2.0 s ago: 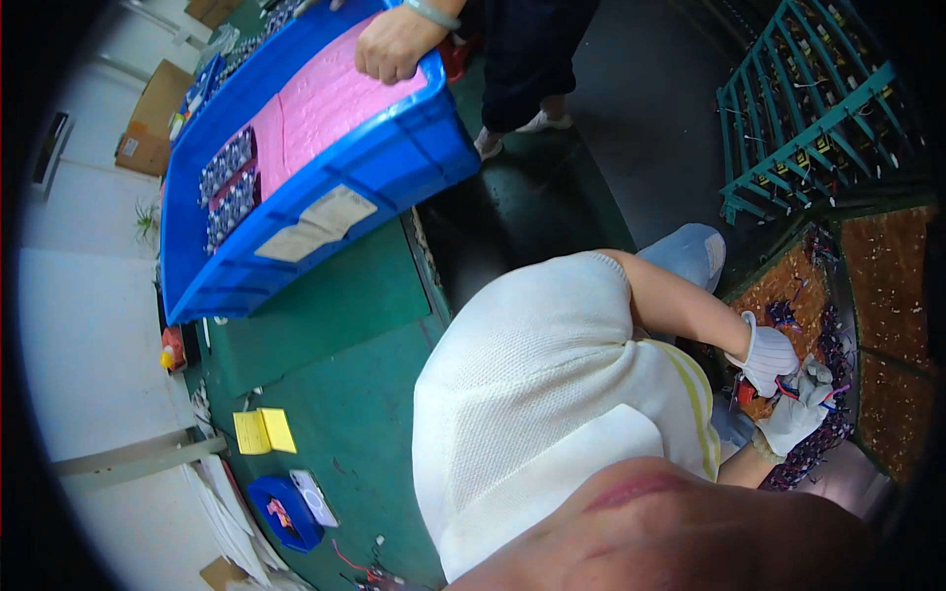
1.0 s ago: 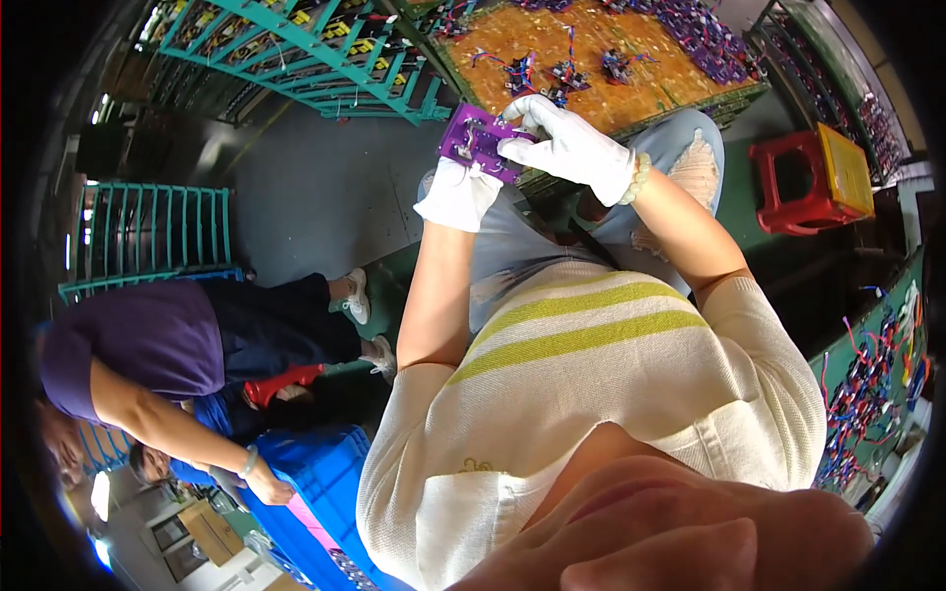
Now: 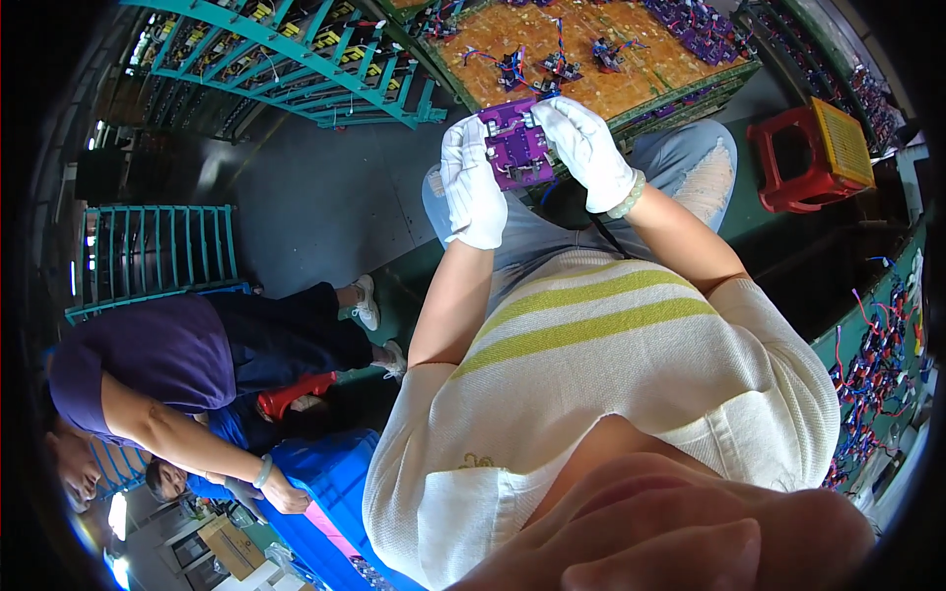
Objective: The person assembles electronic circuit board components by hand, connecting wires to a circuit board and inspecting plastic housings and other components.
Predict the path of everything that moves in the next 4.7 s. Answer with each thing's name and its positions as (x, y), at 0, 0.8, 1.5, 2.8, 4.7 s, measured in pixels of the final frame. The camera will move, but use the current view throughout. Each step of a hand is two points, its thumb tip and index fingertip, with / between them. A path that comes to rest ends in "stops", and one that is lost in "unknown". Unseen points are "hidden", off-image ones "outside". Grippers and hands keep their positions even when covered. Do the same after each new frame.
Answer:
purple circuit board with wires: (517, 143) (524, 149) (512, 106) (534, 108) (502, 109)
left hand: (472, 126)/(484, 121) (474, 130)/(483, 128) (527, 133)/(518, 114) (515, 138)/(531, 127) (465, 122)/(483, 120)
right hand: (545, 129)/(538, 114) (554, 120)/(543, 110) (531, 142)/(549, 94) (588, 113)/(576, 99) (552, 154)/(544, 155)

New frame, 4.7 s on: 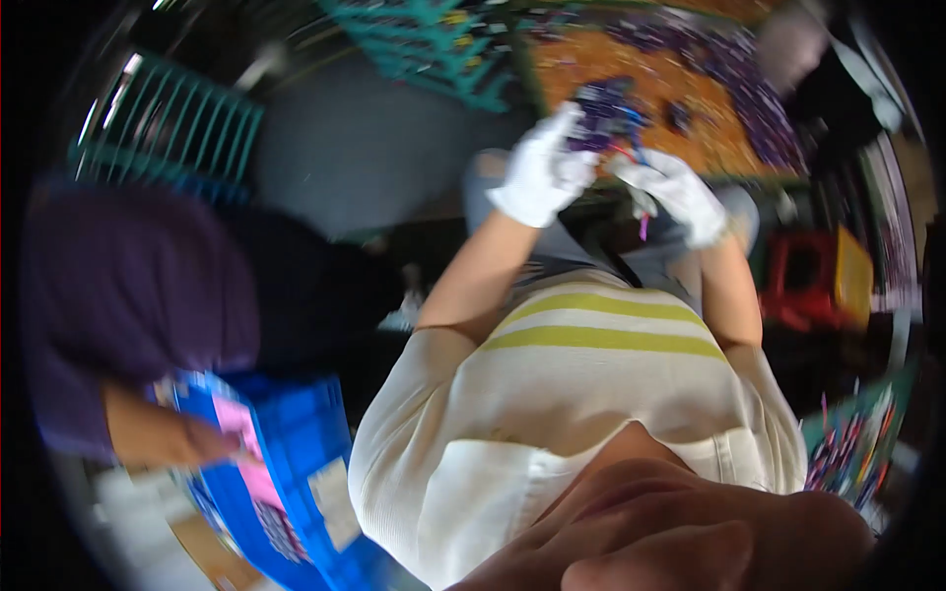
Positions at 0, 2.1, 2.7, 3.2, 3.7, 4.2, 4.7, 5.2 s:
purple circuit board with wires: (678, 114) (678, 114) (687, 127) (600, 48) (534, 109) (529, 130) (543, 120) (503, 128)
left hand: (568, 114)/(584, 119) (580, 182)/(594, 190) (568, 186)/(579, 194) (606, 110)/(583, 39) (542, 79)/(528, 75) (527, 98)/(511, 97) (555, 97)/(525, 86) (488, 95)/(490, 98)
right hand: (632, 176)/(620, 174) (800, 348)/(815, 322) (697, 138)/(696, 129) (637, 58)/(621, 67) (566, 97)/(553, 95) (559, 124)/(555, 129) (571, 86)/(561, 84) (556, 131)/(561, 146)

